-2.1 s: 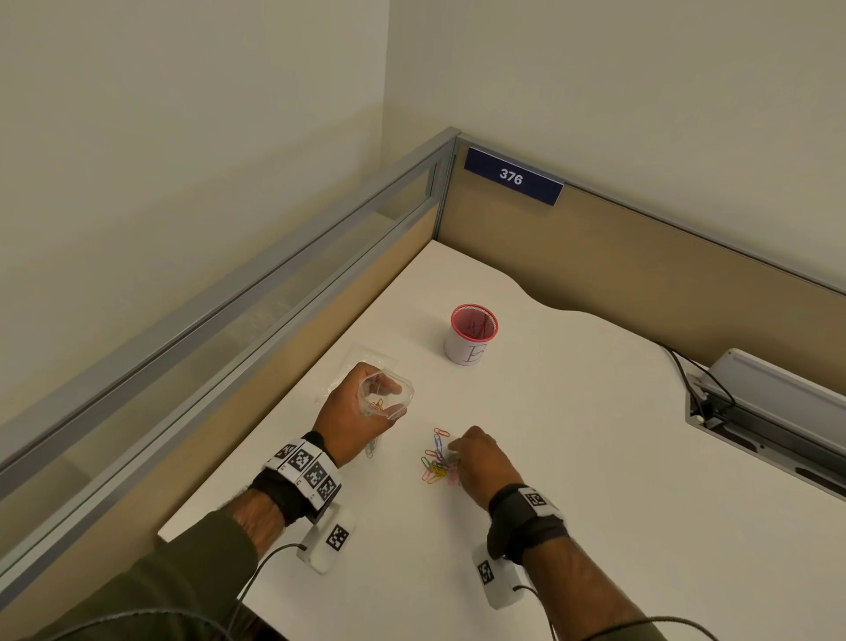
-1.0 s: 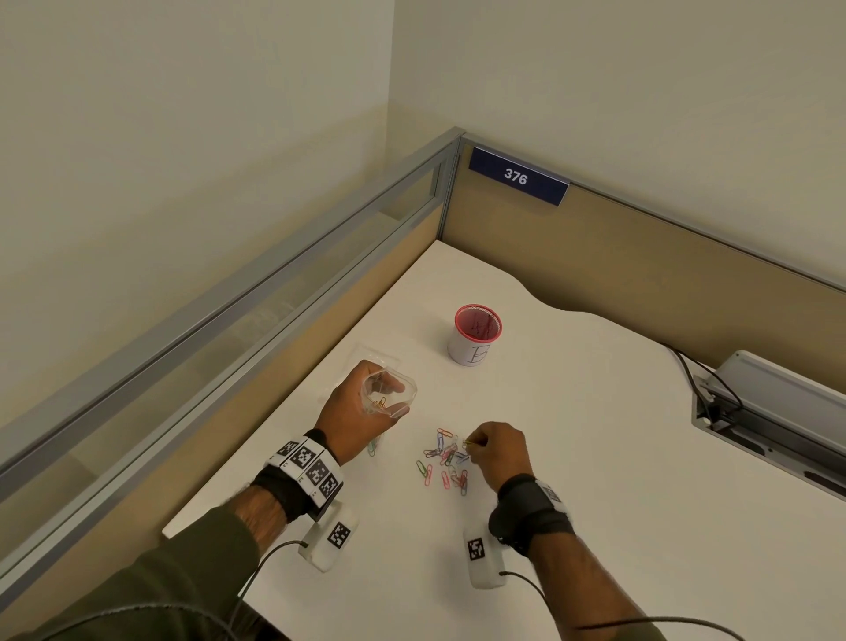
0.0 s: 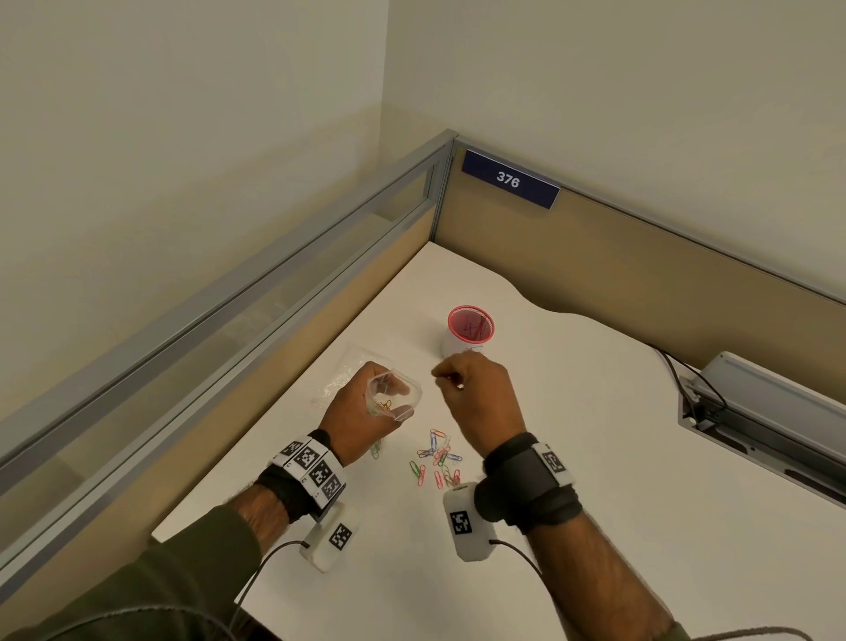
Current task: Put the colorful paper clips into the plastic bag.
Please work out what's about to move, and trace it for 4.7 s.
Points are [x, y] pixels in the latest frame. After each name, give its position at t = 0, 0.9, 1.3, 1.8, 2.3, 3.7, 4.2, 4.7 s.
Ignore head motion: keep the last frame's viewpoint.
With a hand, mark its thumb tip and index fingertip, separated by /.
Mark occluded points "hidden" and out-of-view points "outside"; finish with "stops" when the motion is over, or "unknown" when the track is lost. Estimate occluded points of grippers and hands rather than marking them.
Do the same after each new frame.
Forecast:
right hand: [443, 376]/[433, 374] [407, 474]/[402, 459] [442, 479]/[453, 447] [447, 457]/[447, 457] [445, 458]/[441, 453] [426, 367]/[417, 364] [475, 472]/[464, 463] [429, 474]/[440, 468]

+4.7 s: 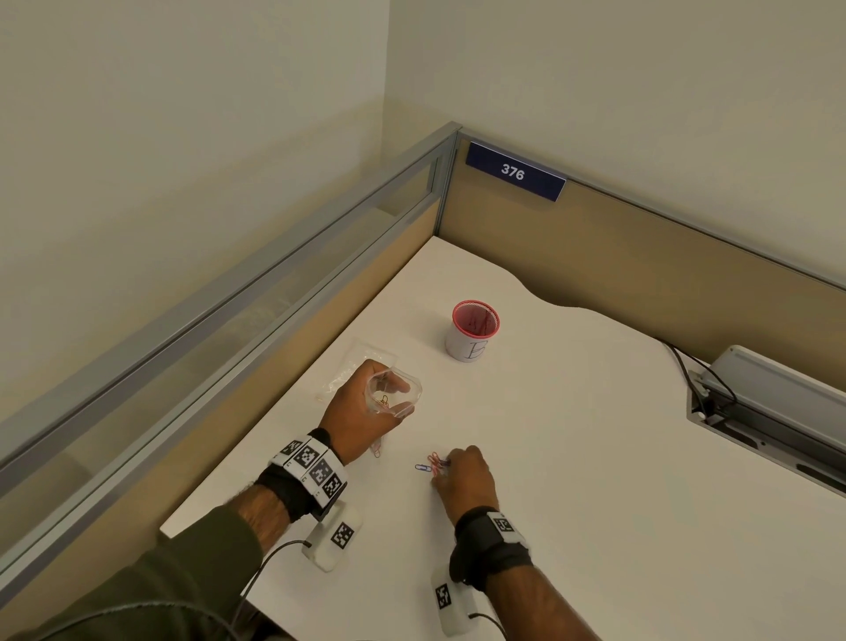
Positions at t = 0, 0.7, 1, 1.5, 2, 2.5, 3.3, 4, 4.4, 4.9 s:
bunch of colorful paper clips: [434, 464] [437, 465] [442, 468] [441, 458] [455, 463] stops
right hand: [435, 470]/[446, 463] [445, 460]/[439, 456] [448, 484]/[441, 459] [453, 455]/[450, 457] [451, 386]/[449, 383] [419, 367]/[413, 365] [457, 495]/[457, 494] [454, 468]/[457, 468] [464, 457]/[463, 462] [436, 373]/[437, 371]

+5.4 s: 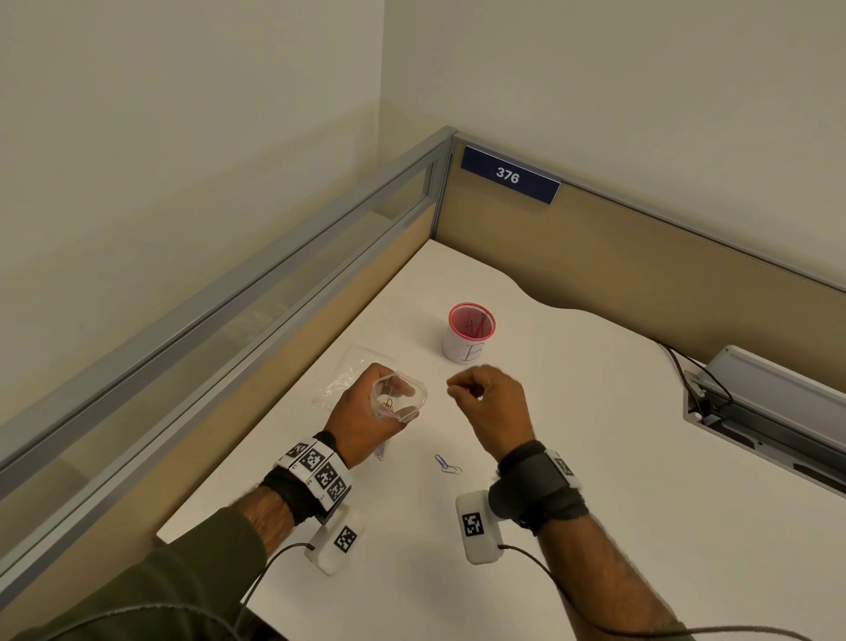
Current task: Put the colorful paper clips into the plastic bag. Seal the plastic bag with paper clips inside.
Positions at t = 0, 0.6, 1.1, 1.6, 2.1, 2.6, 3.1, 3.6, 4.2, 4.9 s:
clear zip plastic bag: [395, 403] [391, 399] [392, 400] [391, 399] [397, 400] [400, 401] [402, 402] [402, 407] [408, 423] [407, 410]
bunch of colorful paper clips: [448, 465] hidden hidden [449, 467] [445, 433] [438, 380] [393, 449] [410, 455] [419, 461] [406, 438]
left hand: [416, 412]/[402, 388] [409, 408]/[396, 385] [412, 409]/[400, 385] [410, 407]/[398, 384] [416, 410]/[403, 387] [420, 411]/[407, 385] [428, 410]/[414, 385] [431, 415]/[411, 370] [388, 394]/[397, 379] [385, 380]/[390, 381]
right hand: [451, 391]/[450, 391] [446, 461]/[448, 462] [452, 459]/[454, 459] [452, 477]/[456, 466] [459, 473]/[456, 467] [443, 371]/[438, 366] [420, 389]/[423, 379] [427, 405]/[418, 406] [434, 402]/[429, 400] [435, 412]/[432, 404]

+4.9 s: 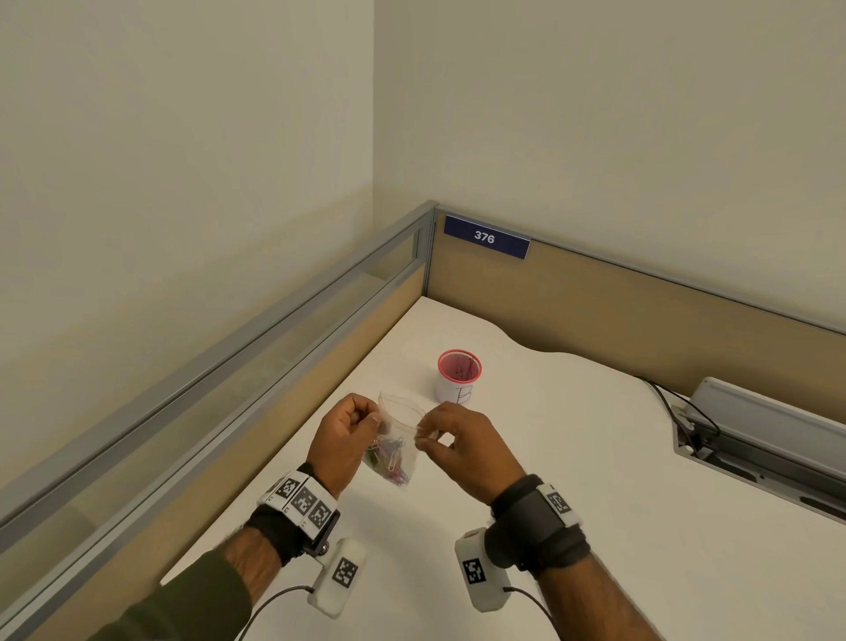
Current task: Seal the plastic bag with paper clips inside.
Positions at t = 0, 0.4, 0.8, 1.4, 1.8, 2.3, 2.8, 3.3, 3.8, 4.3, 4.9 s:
clear zip plastic bag: [394, 441] [413, 445] [414, 445] [389, 441] [387, 444] [392, 452] [396, 450] [406, 444] [415, 443] [421, 462] [417, 459]
bunch of colorful paper clips: [389, 460] [416, 460] [415, 462] [386, 452] [387, 454] [395, 462] [393, 460] [398, 456] [412, 453] [421, 473] [420, 472]
left hand: [375, 418]/[379, 417] [378, 418]/[382, 414] [385, 421]/[387, 418] [390, 413]/[388, 418] [392, 417]/[391, 416] [388, 420]/[387, 424] [379, 415]/[380, 419] [382, 409]/[387, 414] [397, 421]/[389, 403] [421, 438]/[419, 433] [403, 434]/[405, 431]
right hand: [417, 440]/[415, 434] [436, 424]/[430, 410] [440, 423]/[435, 417] [412, 423]/[413, 411] [398, 414]/[400, 415] [394, 427]/[398, 426] [414, 431]/[419, 433] [449, 433]/[450, 433] [442, 422]/[446, 427] [432, 432]/[433, 435] [437, 433]/[436, 435]

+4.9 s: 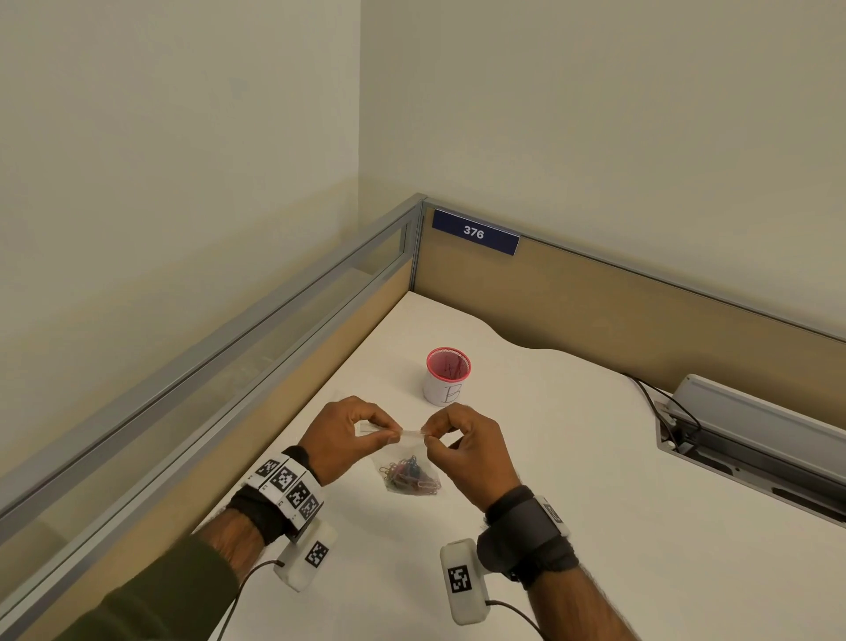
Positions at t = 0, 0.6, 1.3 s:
clear zip plastic bag: [408, 464] [406, 467] [388, 447]
bunch of colorful paper clips: [411, 477] [415, 484] [394, 434]
left hand: [393, 438]/[396, 436] [366, 435]/[363, 447] [384, 414]/[405, 438]
right hand: [429, 438]/[428, 439] [423, 440]/[423, 441] [418, 468]/[415, 465]

